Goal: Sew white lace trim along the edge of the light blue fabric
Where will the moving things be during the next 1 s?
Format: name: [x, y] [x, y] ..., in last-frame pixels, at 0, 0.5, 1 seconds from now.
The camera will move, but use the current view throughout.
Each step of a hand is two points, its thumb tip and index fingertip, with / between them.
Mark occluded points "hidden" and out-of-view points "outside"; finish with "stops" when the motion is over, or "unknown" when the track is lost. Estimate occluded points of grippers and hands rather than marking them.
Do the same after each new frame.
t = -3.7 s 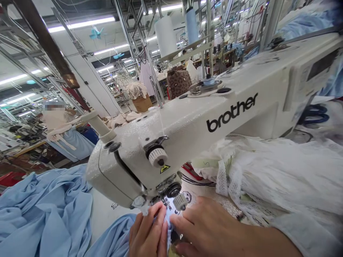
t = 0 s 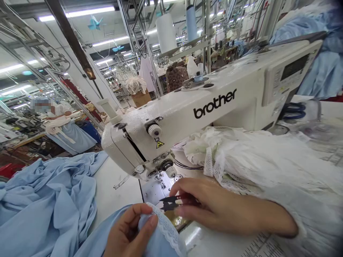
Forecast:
red thread snips: [178, 202] [176, 207] [183, 188]
right hand: [177, 208]/[173, 202] [173, 215]/[169, 206] [180, 192]/[176, 185]

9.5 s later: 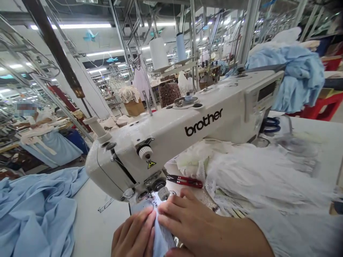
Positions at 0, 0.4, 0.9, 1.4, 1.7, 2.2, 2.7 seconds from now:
light blue fabric with white lace trim: [161, 236] [161, 239] [161, 238] [159, 233] [161, 239] [162, 246] [162, 251]
right hand: outside/[160, 223] outside/[159, 222] outside/[160, 223] [165, 250]/[165, 222] [166, 245]/[166, 221] [165, 242]/[165, 217] [166, 241]/[165, 217]

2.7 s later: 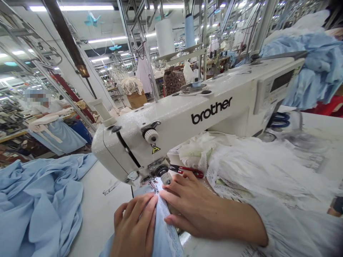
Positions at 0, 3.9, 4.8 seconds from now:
light blue fabric with white lace trim: [162, 230] [162, 223] [160, 223]
left hand: [148, 211]/[158, 198] [153, 220]/[155, 202] [150, 212]/[154, 194]
right hand: [166, 221]/[166, 201] [183, 224]/[167, 216] [180, 246]/[160, 207]

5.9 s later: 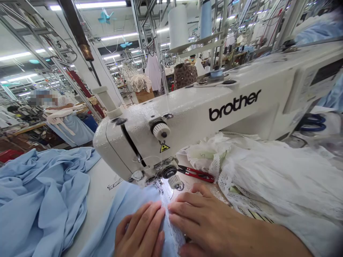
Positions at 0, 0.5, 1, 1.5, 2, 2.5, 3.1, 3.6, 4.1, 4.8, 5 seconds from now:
light blue fabric with white lace trim: [168, 232] [168, 247] [167, 251] [168, 245] [166, 243] [162, 234] [168, 241] [166, 252] [156, 248] [144, 239] [154, 239]
left hand: [156, 228]/[164, 211] [156, 229]/[165, 206] [157, 228]/[165, 206] [154, 229]/[163, 206] [153, 234]/[163, 214] [151, 218]/[158, 202] [156, 234]/[164, 213] [157, 227]/[165, 210] [145, 201]/[152, 193] [144, 176]/[150, 171] [148, 193]/[151, 197]
right hand: [178, 247]/[171, 225] [177, 249]/[170, 227] [178, 249]/[171, 222] [179, 250]/[172, 228] [181, 254]/[171, 230] [173, 238]/[167, 217] [176, 248]/[167, 226] [176, 248]/[165, 223] [187, 244]/[165, 217] [176, 250]/[163, 220] [175, 252]/[166, 222]

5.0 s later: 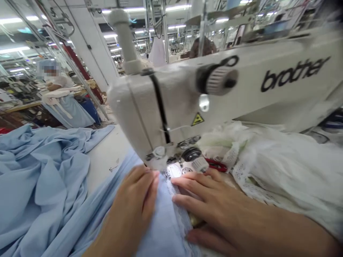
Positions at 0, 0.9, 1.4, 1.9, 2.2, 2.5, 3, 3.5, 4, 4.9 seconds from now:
light blue fabric with white lace trim: [163, 223] outside [172, 222] [170, 217] [176, 226] [175, 225] [176, 225] [177, 228] stops
left hand: [156, 177]/[159, 181] [166, 200]/[175, 187] [161, 195]/[172, 182] [159, 191]/[170, 180] [170, 209]/[174, 190] [165, 198]/[171, 183] [169, 203]/[173, 185] [169, 214]/[172, 193] [167, 212]/[171, 190] [166, 209]/[171, 189]
right hand: [188, 238]/[177, 207] [189, 240]/[179, 205] [189, 238]/[179, 204] [184, 226]/[177, 200] [188, 235]/[182, 215] [184, 223]/[178, 202] [184, 222]/[183, 209] [189, 231]/[186, 221] [197, 246]/[185, 227] [191, 238]/[182, 220]

